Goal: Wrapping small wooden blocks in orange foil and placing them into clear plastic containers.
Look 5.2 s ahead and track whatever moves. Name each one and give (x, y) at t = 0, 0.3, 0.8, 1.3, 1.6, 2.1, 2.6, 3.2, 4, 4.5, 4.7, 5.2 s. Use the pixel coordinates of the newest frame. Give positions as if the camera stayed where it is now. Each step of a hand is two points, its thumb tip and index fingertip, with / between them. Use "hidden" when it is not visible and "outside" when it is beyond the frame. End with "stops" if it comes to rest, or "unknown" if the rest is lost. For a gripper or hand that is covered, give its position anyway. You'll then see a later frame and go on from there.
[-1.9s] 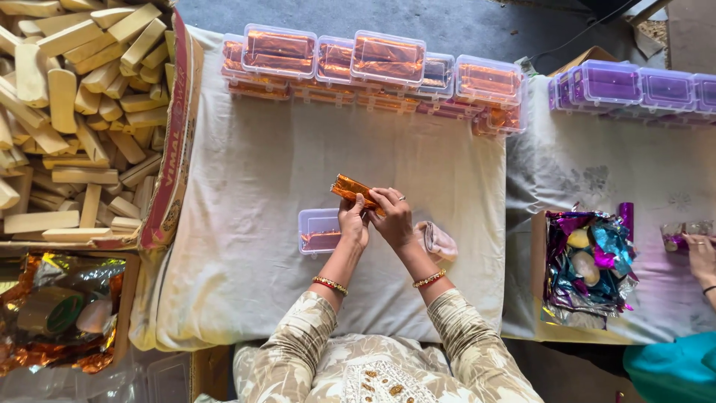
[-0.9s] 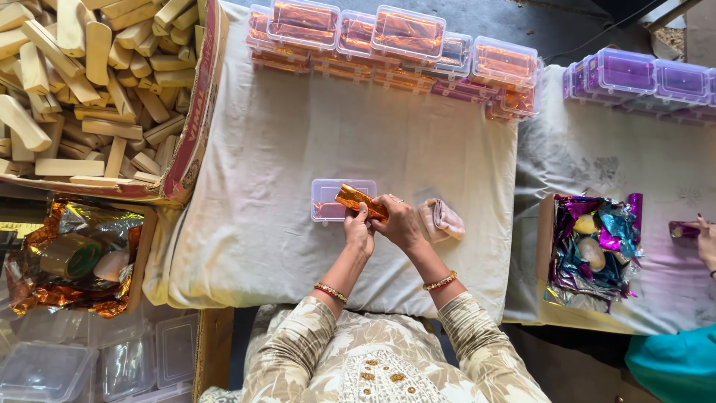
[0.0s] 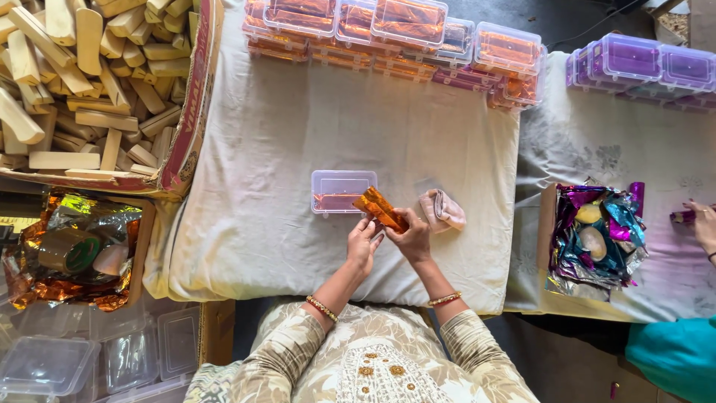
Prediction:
orange foil-wrapped block: (380, 209) (373, 217) (367, 220) (371, 231) (371, 232) (373, 240) (343, 185) (341, 186) (344, 186) stops
left hand: (372, 222)/(375, 212) (372, 219)/(373, 212) (371, 221)/(364, 215) (371, 228)/(362, 221) (370, 228)/(362, 225) (340, 216)/(337, 209) (320, 184)/(332, 184) (319, 205)/(325, 206) (327, 213)/(326, 211) (309, 205)/(307, 193) (330, 217)/(323, 191) (336, 225)/(338, 205)
right hand: (387, 226)/(396, 210) (377, 234)/(387, 216) (374, 236)/(379, 214) (378, 233)/(377, 224) (378, 234)/(378, 223) (382, 244)/(384, 233) (356, 188)/(352, 180) (350, 190)/(349, 180) (359, 185)/(355, 183) (391, 225)/(381, 219) (384, 225)/(387, 206) (373, 216)/(377, 204)

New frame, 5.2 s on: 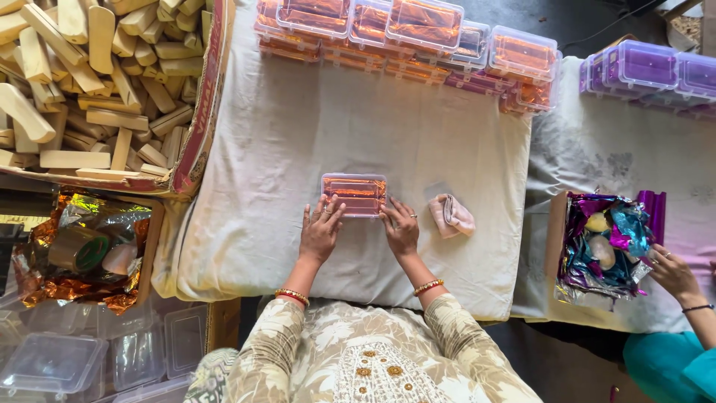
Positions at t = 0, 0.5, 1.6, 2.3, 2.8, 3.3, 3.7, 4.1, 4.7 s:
orange foil-wrapped block: (355, 186) (353, 188) (382, 186) hidden hidden hidden hidden hidden hidden
clear plastic lidded container: (354, 195) (353, 197) (381, 194) (522, 41) (500, 33) stops
folded pink cloth: (451, 215) (451, 215) (451, 215) (451, 215) (451, 215) (451, 215) (445, 207) (441, 203) (398, 203)
left hand: (341, 224)/(344, 204) (330, 212)/(319, 192) (344, 209)/(339, 199) (368, 244)/(359, 196) (371, 243)/(361, 195) (368, 245)/(359, 196) (364, 244)/(355, 194) (357, 241)/(353, 200) (178, 70)/(176, 55)
right hand: (378, 215)/(382, 204) (378, 212)/(382, 194) (409, 209)/(411, 199) (545, 66)/(552, 57) (523, 53)/(526, 49) (528, 68)/(530, 68) (432, 214)/(451, 191) (437, 215)/(443, 192) (377, 236)/(392, 192)

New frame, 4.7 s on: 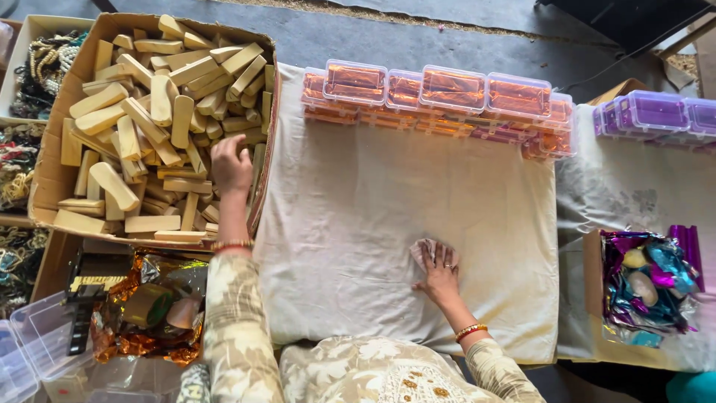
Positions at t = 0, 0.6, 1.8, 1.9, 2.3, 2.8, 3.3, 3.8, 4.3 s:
bunch of small wooden blocks: hidden hidden hidden hidden (254, 138) (351, 216) (387, 252) stops
left hand: (242, 148)/(241, 136) (256, 131)/(259, 115) (263, 129)/(256, 124) (257, 132)/(252, 132) (264, 134)/(252, 134) (357, 229)/(348, 215) (401, 280)/(404, 265) outside outside

